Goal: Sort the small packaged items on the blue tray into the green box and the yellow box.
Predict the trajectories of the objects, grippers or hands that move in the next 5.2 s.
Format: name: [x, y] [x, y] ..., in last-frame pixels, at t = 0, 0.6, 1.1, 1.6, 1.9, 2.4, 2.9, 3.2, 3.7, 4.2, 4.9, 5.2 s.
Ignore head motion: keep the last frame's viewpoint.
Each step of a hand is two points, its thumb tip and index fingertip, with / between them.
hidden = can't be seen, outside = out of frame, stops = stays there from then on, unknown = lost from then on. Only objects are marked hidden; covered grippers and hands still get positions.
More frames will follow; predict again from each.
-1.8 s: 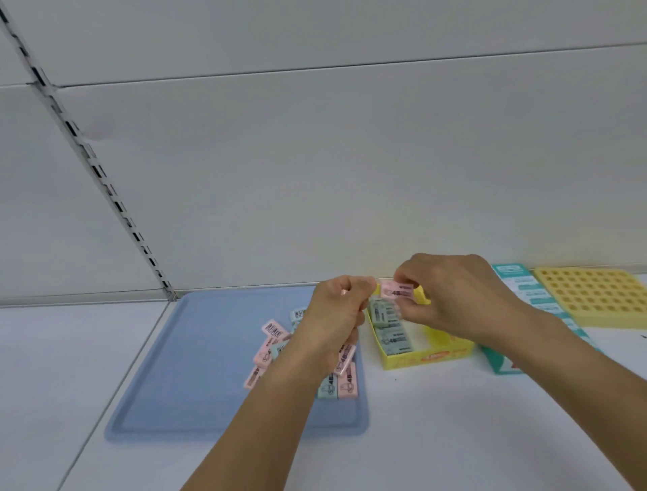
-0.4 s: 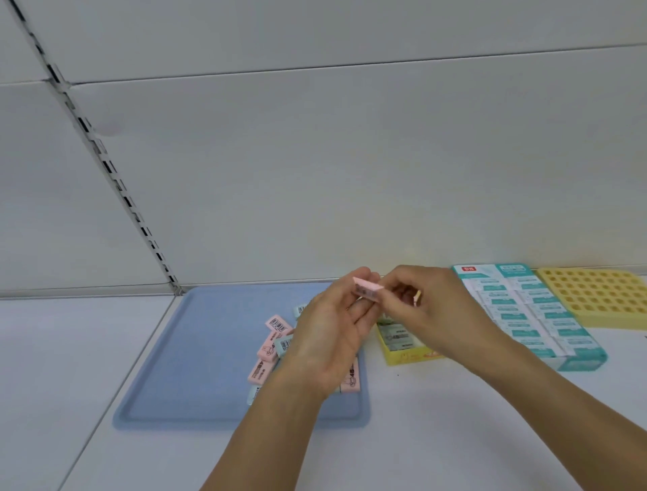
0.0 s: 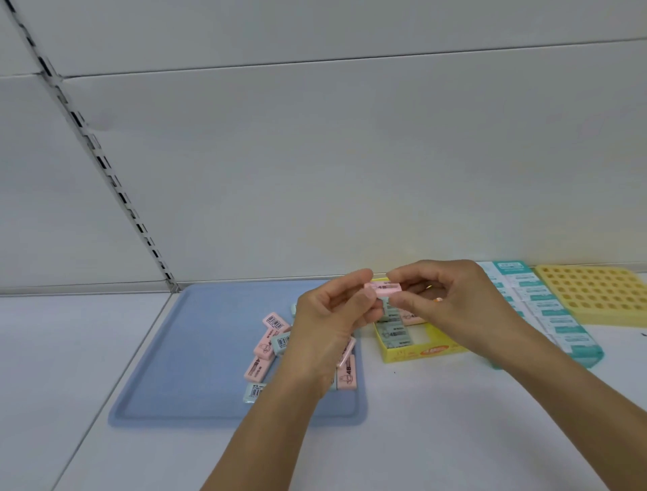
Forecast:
pink wrapped eraser: [383, 290] [421, 314] [418, 327] hidden hidden hidden hidden [420, 330] hidden hidden hidden hidden
pink wrapped eraser: hidden hidden hidden [324, 310] [317, 309] [330, 288] [372, 291] [417, 310] [427, 333] [417, 338] [419, 341] [424, 339]
pink wrapped eraser: [276, 323] [276, 323] [276, 323] [276, 323] [272, 324] [292, 324] [314, 304] [324, 311] [370, 336] [378, 345] [380, 346] [366, 321]
left hand: [372, 293]/[375, 275] [389, 322]/[368, 286] [388, 320]/[375, 307] [264, 307]/[281, 294] [268, 322]/[276, 317] [315, 287]/[325, 304] [351, 293]/[363, 296] [355, 293]/[357, 305] [412, 346]/[391, 325] [402, 339]/[388, 337] [401, 338]/[388, 336] [367, 300]/[388, 312]
right hand: [387, 297]/[383, 278] [419, 313]/[426, 311] [414, 326]/[414, 316] [370, 295]/[368, 304] [319, 312]/[328, 305] [343, 296]/[344, 292] [375, 304]/[373, 283] [417, 313]/[414, 303] [430, 336]/[422, 327] [423, 334]/[429, 331] [428, 334]/[426, 317] [408, 316]/[420, 318]

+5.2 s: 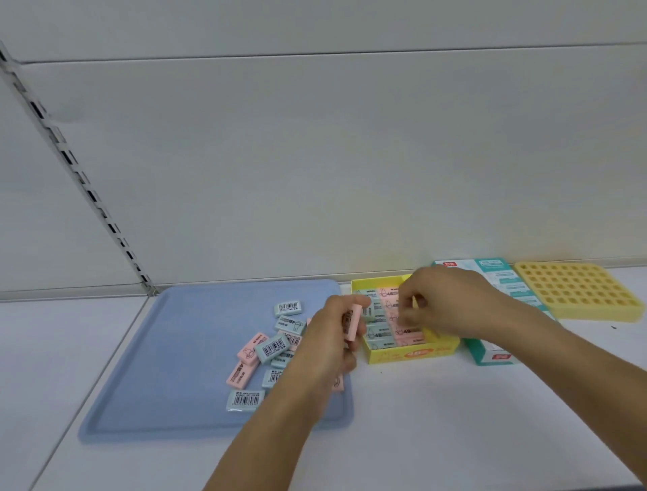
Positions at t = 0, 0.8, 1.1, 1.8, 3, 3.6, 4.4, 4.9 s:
pink wrapped eraser: [353, 322] hidden hidden [399, 321] stops
pale green wrapped eraser: [370, 308] [370, 308] [369, 303] [367, 295] [364, 291] hidden hidden hidden
pale green wrapped eraser: [288, 308] [288, 308] [288, 308] [288, 308] [258, 321] [287, 308] [326, 290] [360, 289]
pale green wrapped eraser: [290, 325] [290, 325] [290, 325] [290, 325] [288, 317] [362, 275] [366, 302] hidden
left hand: [354, 300]/[375, 312] [356, 298]/[353, 281] [382, 326]/[361, 295] [385, 332]/[361, 313] [266, 298]/[262, 300] [346, 272]/[355, 284] [322, 296]/[326, 275] [354, 296]/[359, 258]
right hand: [393, 315]/[406, 317] [387, 307]/[388, 307] [352, 295]/[390, 302] [370, 288]/[370, 287] [290, 318]/[277, 301] [368, 286]/[369, 270] [361, 283]/[359, 278] [371, 282]/[372, 288]

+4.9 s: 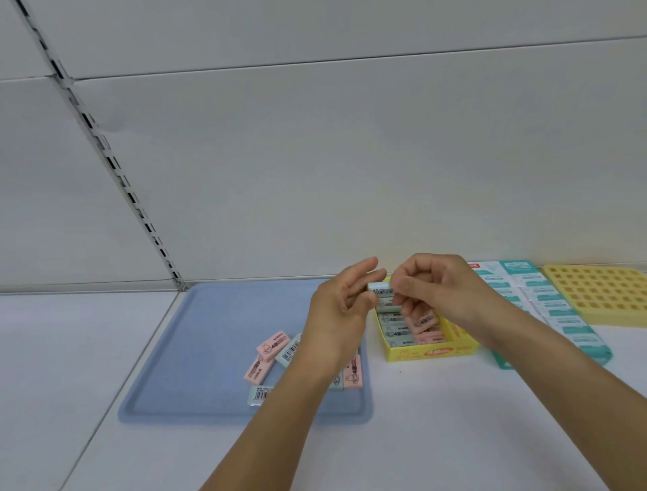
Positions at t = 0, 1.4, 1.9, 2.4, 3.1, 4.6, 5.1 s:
pale green wrapped eraser: [380, 289] [396, 322] [387, 295] [401, 317] [396, 317] hidden hidden
pale green wrapped eraser: [289, 351] [289, 351] [289, 351] [289, 351] [289, 351] [264, 314] [303, 316]
pale green wrapped eraser: hidden hidden hidden hidden hidden [302, 360] [324, 295]
left hand: [373, 295]/[379, 258] [388, 315]/[391, 308] [384, 298]/[396, 285] [386, 317]/[383, 286] [384, 328]/[382, 289] [251, 309]/[270, 314] [296, 305]/[305, 311]
right hand: [391, 282]/[392, 288] [404, 282]/[402, 274] [402, 263]/[404, 286] [409, 303]/[406, 307] [406, 311]/[403, 299] [308, 357]/[325, 350] [321, 300]/[327, 299]

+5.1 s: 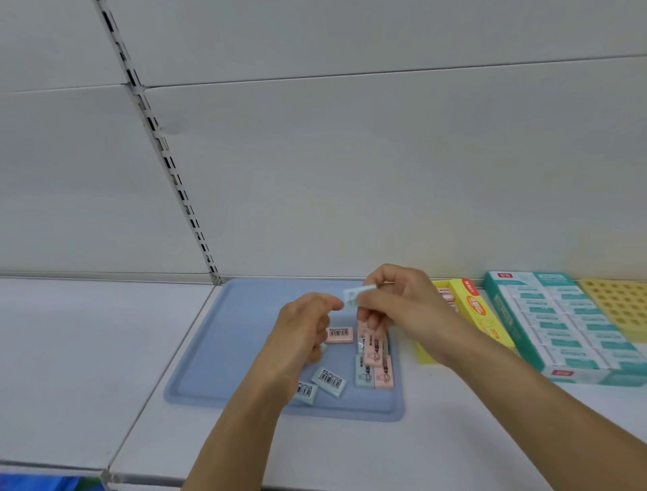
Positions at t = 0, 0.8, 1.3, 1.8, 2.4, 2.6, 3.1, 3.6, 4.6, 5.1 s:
pale green wrapped eraser: [337, 315] [399, 322] [400, 328] [407, 322] [434, 299] [450, 324] [446, 340] [427, 343] hidden hidden
pale green wrapped eraser: [359, 295] [448, 328] [428, 335] hidden hidden hidden hidden hidden hidden hidden
pink wrapped eraser: [339, 334] [339, 334] [339, 334] [339, 334] [339, 334] [339, 334] [339, 334] [339, 334] [339, 334] [333, 319]
left hand: [333, 303]/[341, 309] [434, 340]/[419, 319] [434, 343]/[416, 305] [423, 335]/[420, 284] [431, 303]/[420, 292] [444, 354]/[433, 328] [427, 354]/[428, 324] [427, 354]/[429, 323] [342, 311]/[347, 292] [337, 316]/[340, 315]
right hand: [357, 299]/[363, 299] [446, 334]/[438, 319] [424, 336]/[421, 325] [412, 312]/[407, 309] [442, 297]/[436, 294] [458, 321]/[451, 314] [447, 328]/[444, 331] [429, 334]/[446, 336] [404, 323]/[396, 318] [368, 353]/[366, 332]

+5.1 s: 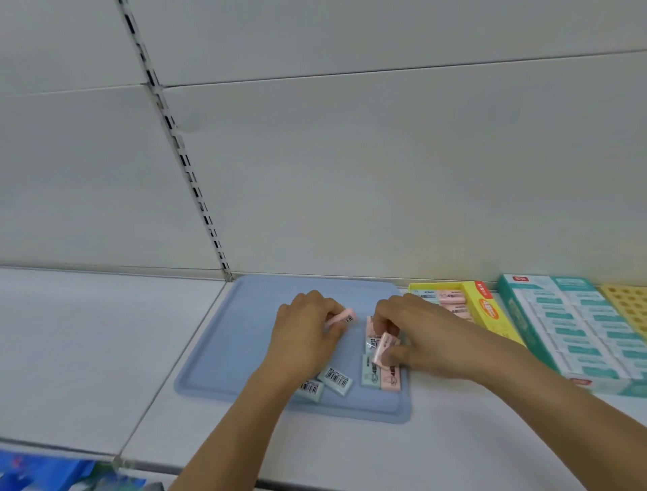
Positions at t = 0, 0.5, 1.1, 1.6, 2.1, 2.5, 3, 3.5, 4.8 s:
pale green wrapped eraser: [321, 340] [321, 340] [321, 340] [321, 340] [321, 340] [321, 340] [321, 340] [319, 343] [419, 345]
pink wrapped eraser: [341, 317] [422, 310] [425, 311] [435, 301] [462, 313] [459, 315] hidden hidden hidden
pink wrapped eraser: [385, 349] [462, 296] [451, 298] stops
pink wrapped eraser: [390, 377] [390, 377] [390, 377] [390, 377] [390, 377] [390, 377] [390, 377] [382, 362] [464, 334]
left hand: [345, 315]/[348, 314] [419, 309]/[428, 311] [425, 309]/[433, 307] [435, 312]/[429, 298] [456, 341]/[441, 315] [451, 340]/[439, 314] [342, 341]/[350, 330] [312, 332]/[334, 318] [422, 346]/[432, 337]
right hand: [375, 353]/[373, 331] [469, 286]/[467, 280] [452, 291]/[461, 303] [440, 290]/[440, 296] [466, 320]/[461, 310] [458, 320]/[457, 320] [394, 342]/[396, 341] [375, 374]/[377, 344] [469, 312]/[476, 323]

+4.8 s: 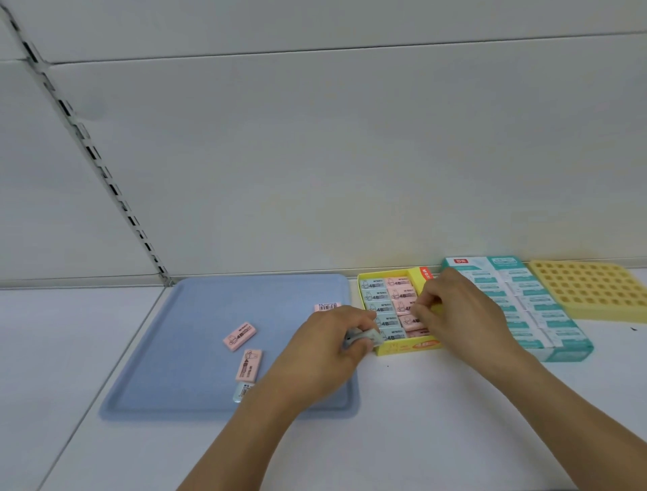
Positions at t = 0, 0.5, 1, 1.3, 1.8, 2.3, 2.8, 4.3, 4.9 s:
pale green wrapped eraser: [366, 337] [369, 319] [344, 322] [379, 283] hidden hidden hidden hidden hidden
pink wrapped eraser: [240, 336] [240, 336] [240, 336] [239, 334] [238, 330] [275, 331] [324, 302] hidden hidden
pink wrapped eraser: [328, 308] [328, 308] [328, 308] [328, 308] [325, 309] [317, 294] [374, 291] [415, 325] hidden
left hand: [369, 337]/[379, 326] [368, 323]/[377, 317] [336, 323]/[331, 289] [281, 308]/[284, 284] [244, 333]/[251, 327] [297, 290]/[307, 310] [357, 297]/[367, 285] [407, 333]/[412, 322] [393, 331]/[398, 315]
right hand: [414, 298]/[420, 308] [402, 308]/[414, 310] [347, 332]/[339, 315] [381, 281]/[383, 272] [325, 288]/[322, 292] [309, 295]/[321, 296] [383, 292]/[378, 274] [419, 316]/[430, 326] [403, 343]/[394, 291]

